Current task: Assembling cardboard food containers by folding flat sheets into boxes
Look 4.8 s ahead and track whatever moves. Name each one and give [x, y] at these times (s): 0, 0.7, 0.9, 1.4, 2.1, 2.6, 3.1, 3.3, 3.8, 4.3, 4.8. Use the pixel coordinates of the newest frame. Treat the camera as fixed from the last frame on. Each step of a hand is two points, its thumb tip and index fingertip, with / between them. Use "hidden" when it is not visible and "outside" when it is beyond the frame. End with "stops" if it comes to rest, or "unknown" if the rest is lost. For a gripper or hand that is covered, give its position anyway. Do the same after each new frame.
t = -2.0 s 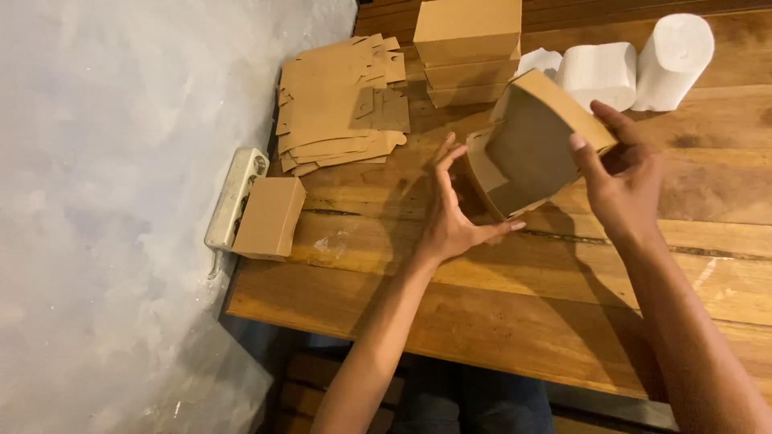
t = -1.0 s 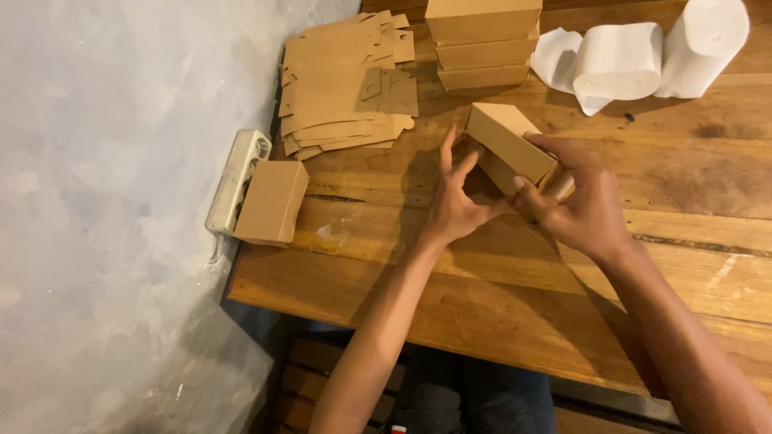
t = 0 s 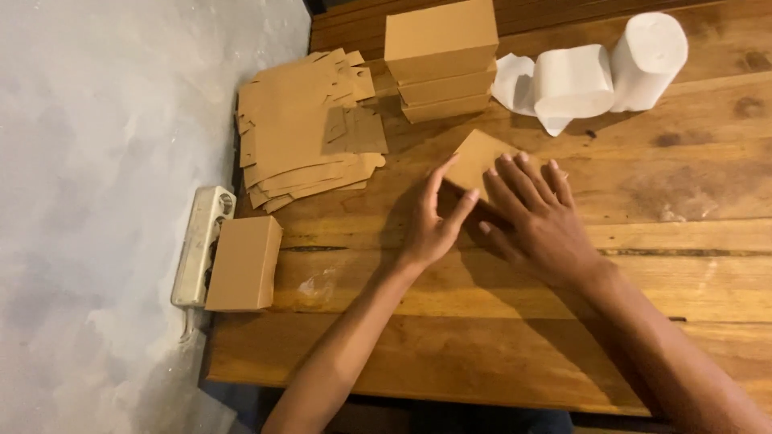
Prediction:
brown cardboard food box: [497, 172] [459, 50] outside [428, 5] [430, 12] [445, 9] stops
flat die-cut cardboard sheet: [304, 118] [304, 118] [304, 118] [304, 118] [304, 118] [304, 118] [304, 118] [304, 118] [304, 118] [299, 114] [282, 97]
left hand: [479, 196]/[459, 154] [403, 171]/[426, 171] [410, 175]/[428, 173] [401, 174]/[423, 169] [399, 176]/[421, 170] [382, 178]/[390, 170] [370, 181]/[369, 163] [403, 192]/[398, 168] [418, 197]/[416, 177] [419, 188]/[417, 173] [420, 182]/[419, 170]
right hand: [476, 228]/[486, 174] [489, 101]/[460, 10] [442, 36]/outside [426, 35]/outside [422, 34]/outside [320, 63]/[305, 43] [320, 160]/[320, 153] [327, 171]/[333, 164] [328, 165]/[326, 158] [306, 168]/[294, 144] [299, 135]/[292, 129]

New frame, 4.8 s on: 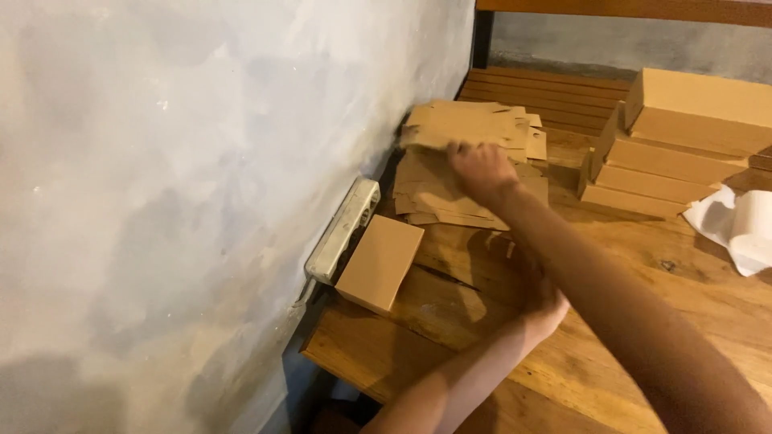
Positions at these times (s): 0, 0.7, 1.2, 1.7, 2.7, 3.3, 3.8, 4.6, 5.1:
flat die-cut cardboard sheet: [467, 130] [666, 262] [654, 346] [621, 345] [619, 346] [624, 344] [615, 340] stops
left hand: [557, 257]/[556, 246] [472, 201]/[505, 212] [716, 361]/[709, 313] [685, 407]/[680, 332] [706, 397]/[703, 303] [683, 419]/[699, 321] [686, 403]/[700, 317] [679, 421]/[704, 318] [682, 422]/[702, 318]
right hand: [467, 168]/[462, 161] outside outside/[754, 340] [734, 333]/[721, 325] [737, 328]/[714, 303] [732, 333]/[728, 303] [675, 432]/[714, 297] [695, 339]/[732, 278] [695, 365]/[728, 279]

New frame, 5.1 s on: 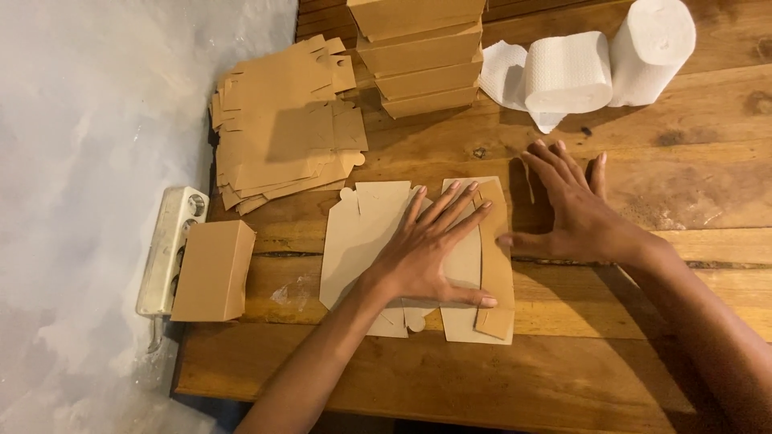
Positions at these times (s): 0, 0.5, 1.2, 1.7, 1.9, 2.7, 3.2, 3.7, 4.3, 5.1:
left hand: [490, 308]/[492, 202] [491, 271]/[493, 209] stops
right hand: [501, 247]/[517, 149] [497, 320]/[503, 176] [499, 236]/[522, 154] [503, 226]/[521, 158] [500, 250]/[517, 160] [499, 295]/[506, 178] [502, 222]/[510, 163] [498, 225]/[510, 163] [498, 312]/[502, 176] [502, 218]/[515, 158]

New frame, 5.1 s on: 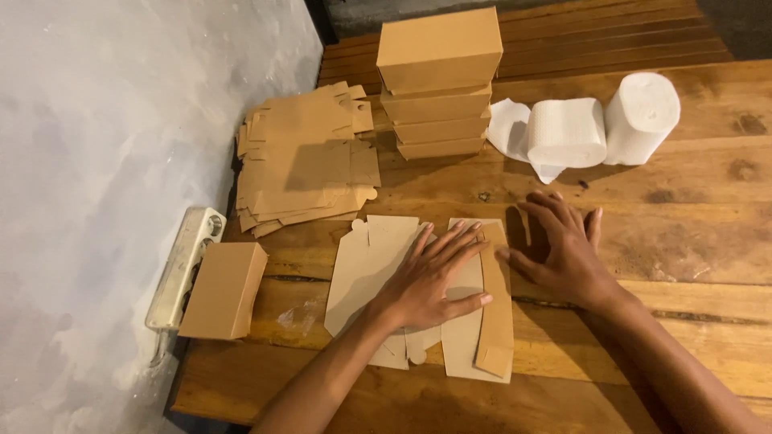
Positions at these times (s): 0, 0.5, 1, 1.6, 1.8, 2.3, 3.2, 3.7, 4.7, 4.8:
flat die-cut cardboard sheet: [421, 295] [422, 293] [433, 304] [453, 316] [454, 315] [423, 301] [432, 305] stops
left hand: [489, 305]/[486, 248] [483, 298]/[482, 235] [423, 255]/[444, 219] [332, 190]/[346, 159] [497, 325]/[482, 245] [492, 342]/[499, 259] [503, 375]/[496, 254] [504, 378]/[497, 254] [504, 378]/[494, 284] [503, 376]/[495, 286]
right hand: [503, 257]/[516, 202] [503, 312]/[497, 232] [531, 313]/[504, 308] [541, 287]/[539, 272] [561, 295]/[543, 279] [521, 293]/[510, 283] [511, 292]/[527, 259] [512, 362]/[532, 285] [513, 260]/[542, 238] [510, 269]/[538, 244]

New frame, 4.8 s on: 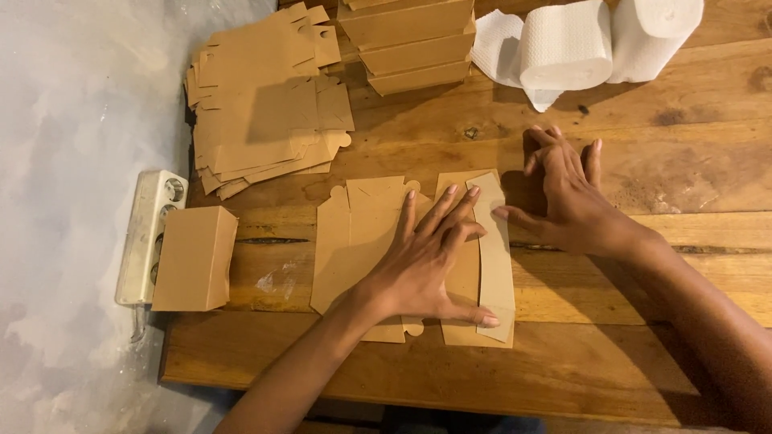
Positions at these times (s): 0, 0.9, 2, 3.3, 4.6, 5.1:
flat die-cut cardboard sheet: [415, 258] [416, 258] [417, 258] [417, 259] [442, 206] [449, 232]
left hand: [492, 328]/[483, 233] [493, 329]/[482, 232] [494, 328]/[482, 228] [494, 329]/[483, 232] [298, 146]/[404, 164] [357, 256]/[373, 194]
right hand: [500, 213]/[531, 183] [495, 296]/[521, 230] [500, 249]/[523, 194] [500, 196]/[517, 161] [562, 200]/[580, 192] [538, 234]/[578, 148]

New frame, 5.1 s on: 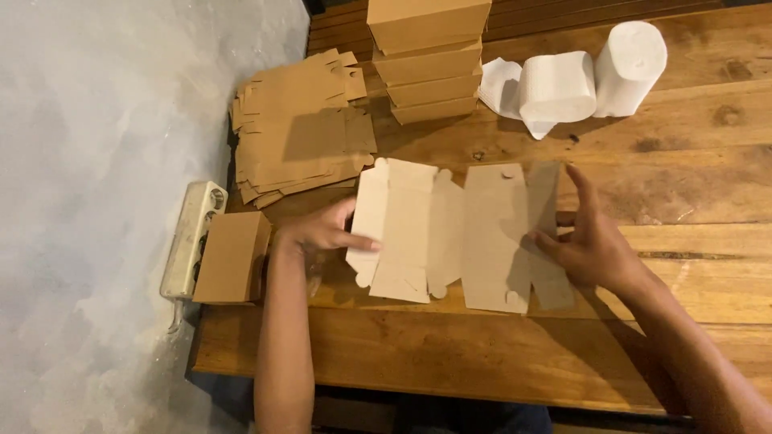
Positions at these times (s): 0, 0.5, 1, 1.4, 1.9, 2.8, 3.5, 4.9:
flat die-cut cardboard sheet: [458, 235] [475, 273] [461, 251] [451, 242] [453, 239] [445, 220] stops
left hand: [379, 251]/[392, 204] [425, 197]/[430, 177] [466, 310]/[466, 208] [456, 295]/[461, 200] [482, 317]/[483, 213] [479, 302]/[474, 198] stops
right hand: [535, 236]/[567, 166] [477, 376]/[563, 317] [479, 353]/[522, 289] [507, 350]/[503, 317] [508, 331]/[516, 264] [494, 304]/[474, 198] [497, 297]/[476, 196] [494, 314]/[475, 197]

